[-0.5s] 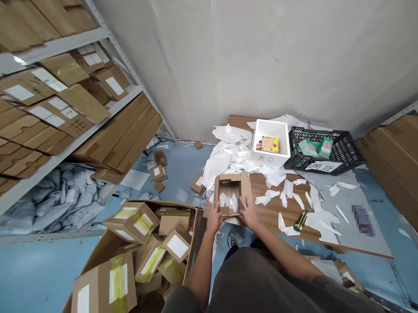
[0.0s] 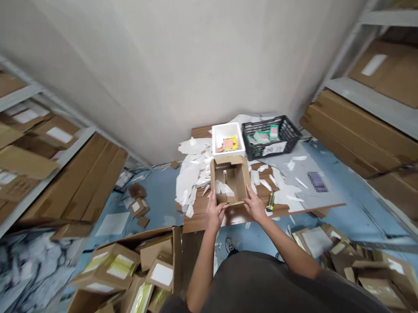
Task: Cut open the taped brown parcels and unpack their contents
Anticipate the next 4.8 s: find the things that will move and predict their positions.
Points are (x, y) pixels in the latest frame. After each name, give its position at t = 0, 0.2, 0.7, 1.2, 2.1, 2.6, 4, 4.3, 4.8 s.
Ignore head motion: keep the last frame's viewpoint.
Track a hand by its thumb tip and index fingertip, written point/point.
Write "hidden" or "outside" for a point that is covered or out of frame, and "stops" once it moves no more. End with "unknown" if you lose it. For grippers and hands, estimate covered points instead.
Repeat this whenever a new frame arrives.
open brown cardboard box: (230, 181) (281, 175) outside outside hidden hidden hidden hidden hidden
small brown parcel with white label: (161, 274) (161, 274) (161, 274) (161, 274) (161, 274) (161, 274) (165, 275) (152, 294) (162, 281)
left hand: (223, 207)/(227, 204) (269, 199)/(272, 198) outside outside (294, 223)/(291, 207) outside/(161, 306) (185, 268)/(163, 282) (173, 292)/(147, 300) (178, 290)/(156, 277)
right hand: (246, 203)/(242, 204) (293, 203)/(287, 200) outside outside (329, 220)/(325, 205) (195, 281)/(183, 265) (177, 259)/(162, 268) (170, 274)/(147, 285) (183, 268)/(160, 260)

